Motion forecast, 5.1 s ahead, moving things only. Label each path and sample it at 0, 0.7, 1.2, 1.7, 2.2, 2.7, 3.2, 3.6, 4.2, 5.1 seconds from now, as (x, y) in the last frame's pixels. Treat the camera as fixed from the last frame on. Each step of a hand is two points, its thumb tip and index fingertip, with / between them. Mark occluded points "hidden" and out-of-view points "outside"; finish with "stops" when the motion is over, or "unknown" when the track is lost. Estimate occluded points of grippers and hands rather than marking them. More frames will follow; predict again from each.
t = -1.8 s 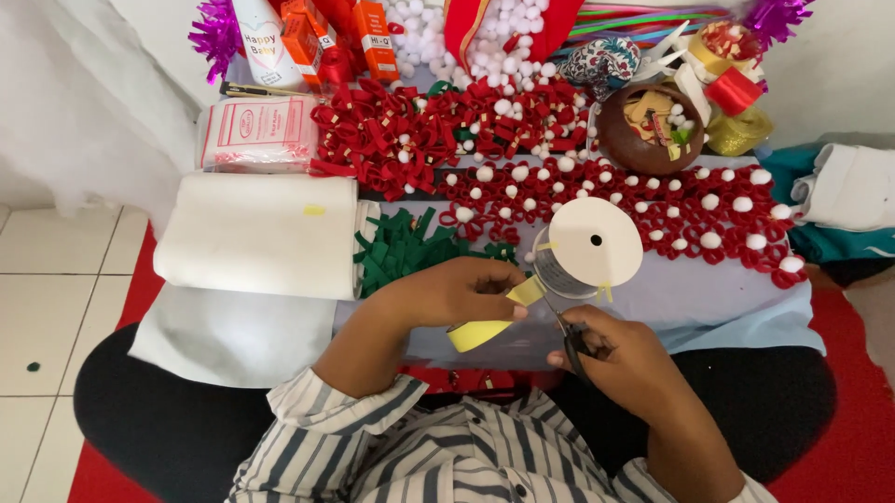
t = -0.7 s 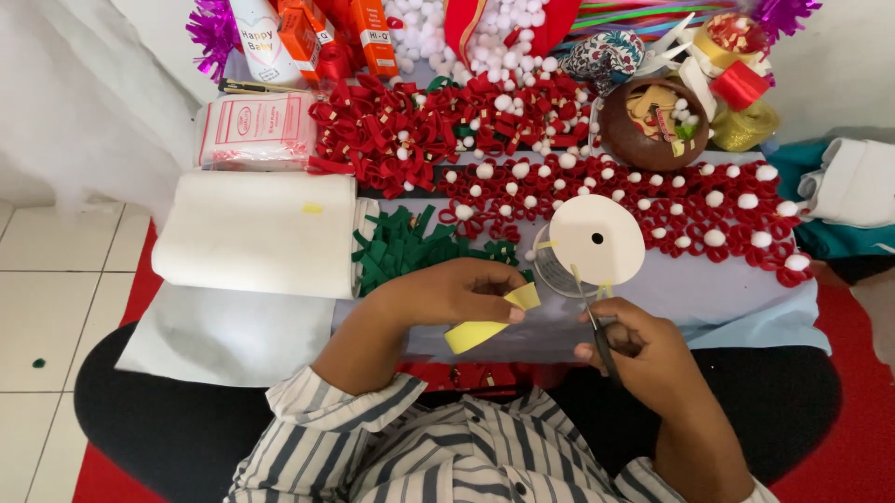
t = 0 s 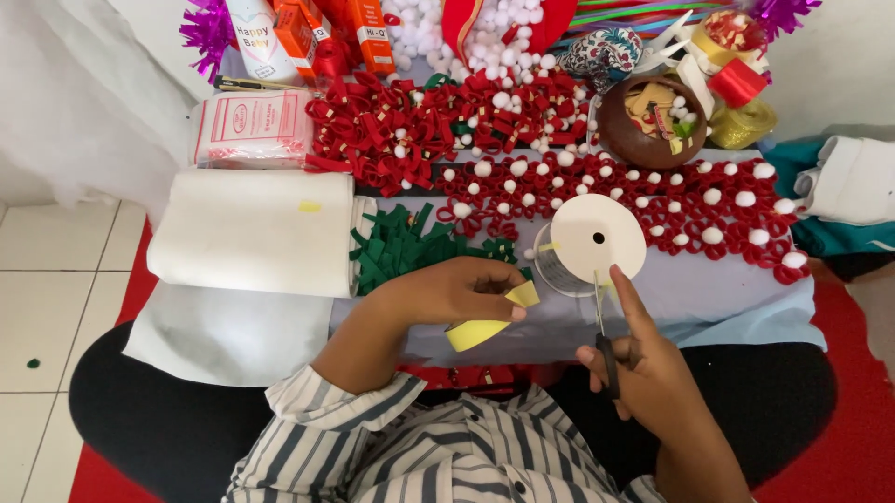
black-handled scissors: (603, 340) (601, 339) (600, 338) (613, 342) (619, 338) (619, 338) (620, 338) (627, 338) (625, 340) (609, 371)
right hand: (578, 345)/(619, 266) (577, 342)/(601, 282) (581, 340)/(596, 277) (591, 346)/(606, 280) (605, 331)/(603, 285) (606, 340)/(602, 279) (605, 337)/(602, 282) (612, 336)/(604, 283) (609, 341)/(600, 284) (590, 389)/(581, 307)

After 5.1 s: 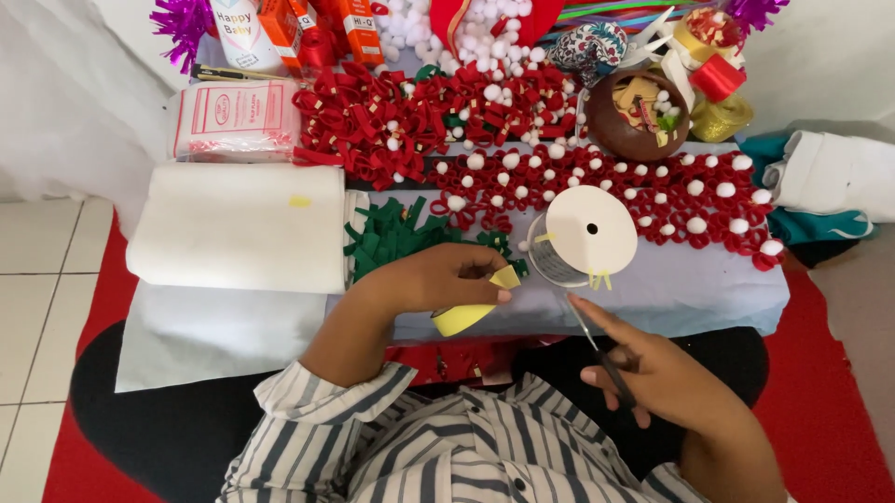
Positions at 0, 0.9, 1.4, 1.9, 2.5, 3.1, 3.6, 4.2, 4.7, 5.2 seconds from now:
black-handled scissors: (600, 354) (560, 339) (559, 339) (558, 338) (559, 337) (560, 333) (563, 330) (565, 328) (571, 344) (549, 341)
roll of yellow tape: (464, 310) (481, 322) stops
left hand: (500, 295)/(505, 291) (516, 310)/(521, 305) stops
right hand: (583, 372)/(572, 293) (547, 367)/(548, 326) (544, 355)/(540, 321) (544, 355)/(541, 320) (545, 355)/(545, 319) (544, 344)/(548, 312) (554, 364)/(557, 317) (556, 355)/(553, 311) (555, 357)/(553, 334) (535, 357)/(534, 329)

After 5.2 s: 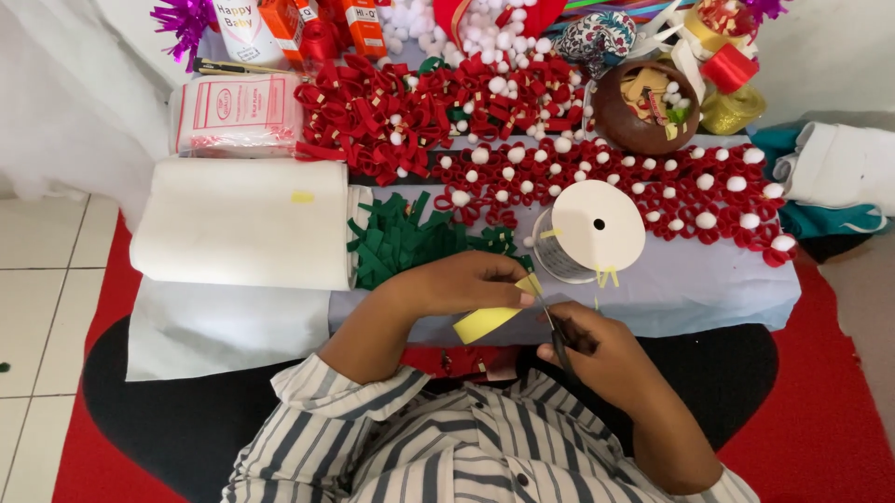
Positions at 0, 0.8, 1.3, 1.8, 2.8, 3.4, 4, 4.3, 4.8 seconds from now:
black-handled scissors: (555, 337) (566, 328) (588, 325) (596, 314) (597, 314) (582, 319) (584, 318) (586, 324) (579, 339)
right hand: (540, 352)/(540, 324) (550, 338)/(552, 311) (577, 351)/(599, 271) (592, 316)/(595, 258) (584, 316)/(603, 258) (564, 325)/(586, 262) (563, 326)/(583, 261) (563, 331)/(583, 258) (565, 362)/(567, 332)

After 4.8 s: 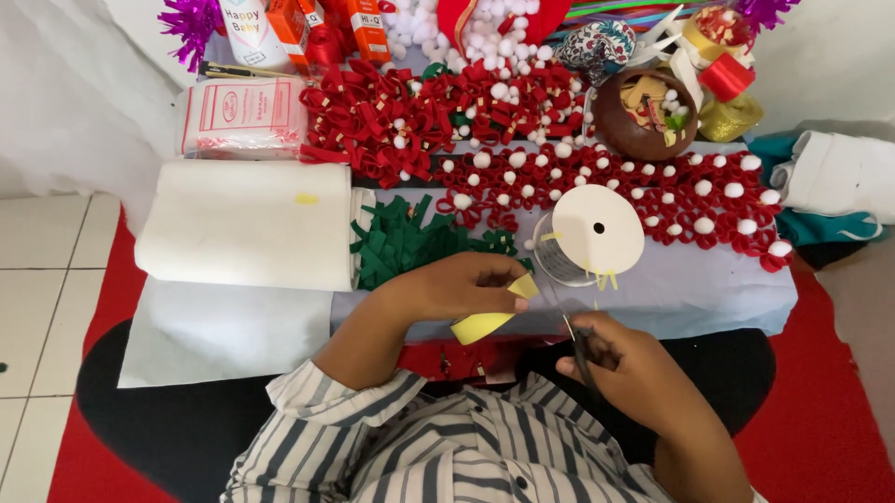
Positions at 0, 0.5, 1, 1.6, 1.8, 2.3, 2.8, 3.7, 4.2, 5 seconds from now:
black-handled scissors: (576, 342) (558, 335) (552, 328) (554, 329) (556, 332) (557, 340) (556, 339) (551, 334) (569, 325) (577, 329)
roll of yellow tape: (482, 319) (480, 318) (474, 317) (476, 317) (477, 317) (479, 318) (480, 319) (476, 319) (480, 316) (549, 259)
left hand: (515, 304)/(525, 298) (513, 307)/(523, 299) (511, 306)/(519, 300) (516, 308)/(521, 285) (516, 310)/(513, 293) (517, 306)/(520, 292) (519, 309)/(520, 294) (516, 304)/(518, 291) (516, 306)/(517, 290) (542, 284)/(539, 255)
right hand: (563, 365)/(564, 336) (544, 368)/(553, 328) (538, 360)/(550, 317) (544, 363)/(553, 318) (541, 366)/(554, 320) (543, 368)/(549, 326) (541, 363)/(547, 325) (536, 358)/(540, 321) (551, 350)/(555, 314) (566, 359)/(582, 318)

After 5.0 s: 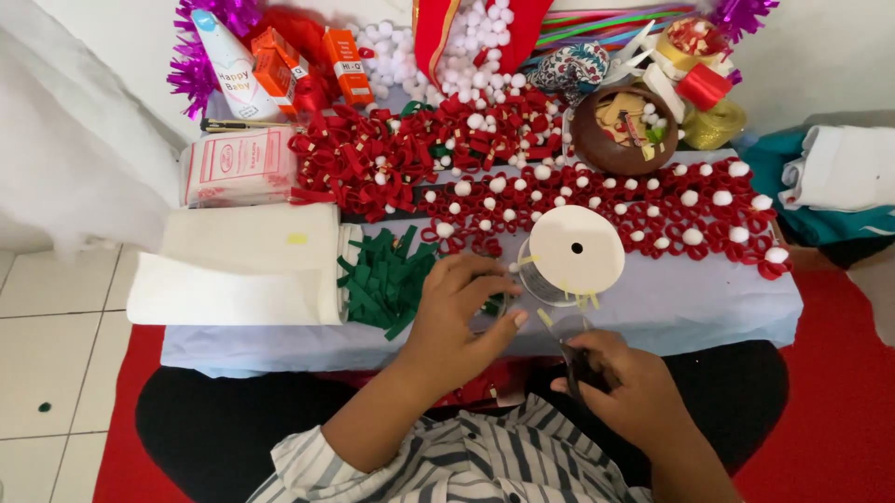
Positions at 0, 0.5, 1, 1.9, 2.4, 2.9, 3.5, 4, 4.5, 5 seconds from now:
roll of yellow tape: (487, 305) (513, 276) stops
small strip of yellow tape: (545, 319) (534, 322) (543, 258) (546, 290) (548, 287) (548, 284) (546, 285) (547, 285) (545, 284) (542, 273)
left hand: (519, 317)/(515, 288) (522, 319)/(525, 309) (522, 272)/(532, 265) (515, 299)/(535, 297) (523, 299)/(542, 294) (522, 293)/(540, 291) (521, 295)/(540, 292) (521, 295)/(539, 290) (521, 294)/(539, 290) (522, 289)/(537, 279)
right hand: (560, 389)/(576, 347) (553, 382)/(565, 342) (541, 394)/(557, 353) (552, 381)/(562, 347) (556, 378)/(569, 342) (568, 364)/(571, 340) (570, 358)/(572, 334) (570, 356)/(574, 333) (568, 356)/(572, 332) (556, 386)/(560, 349)

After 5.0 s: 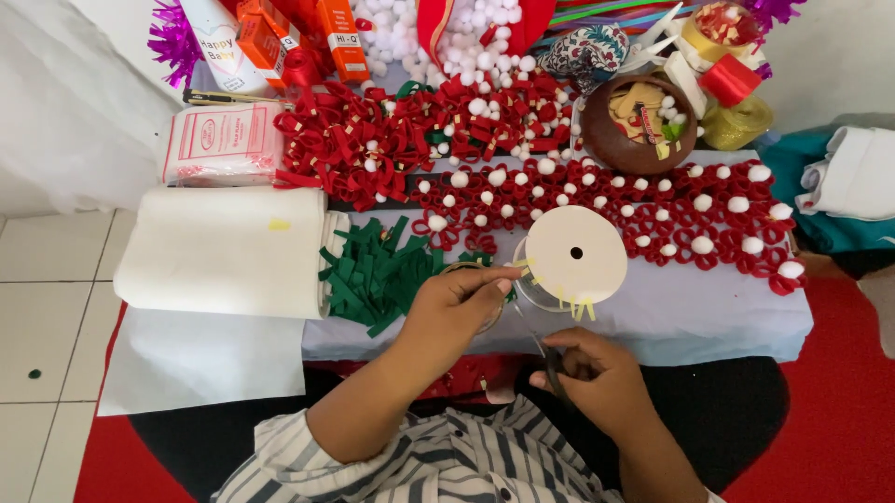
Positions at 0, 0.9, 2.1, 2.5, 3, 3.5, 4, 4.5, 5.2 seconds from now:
black-handled scissors: (550, 358) (513, 387) stops
small strip of yellow tape: (524, 272) (530, 286) (510, 303) (513, 309) (523, 294) (539, 280) (542, 278) (544, 273) (539, 279)
left hand: (503, 289)/(519, 277) (520, 294)/(519, 288) (504, 314)/(502, 298) (510, 315)/(502, 304) (514, 296)/(507, 284) (530, 280)/(527, 271) (524, 284)/(538, 278) (531, 278)/(538, 274) (526, 276)/(534, 275)
right hand: (539, 385)/(545, 347) (522, 402)/(509, 383) (516, 410)/(509, 380) (512, 409)/(509, 382) (508, 403)/(506, 383) (523, 399)/(511, 380) (518, 406)/(511, 380) (508, 406)/(511, 380) (514, 412)/(506, 381)

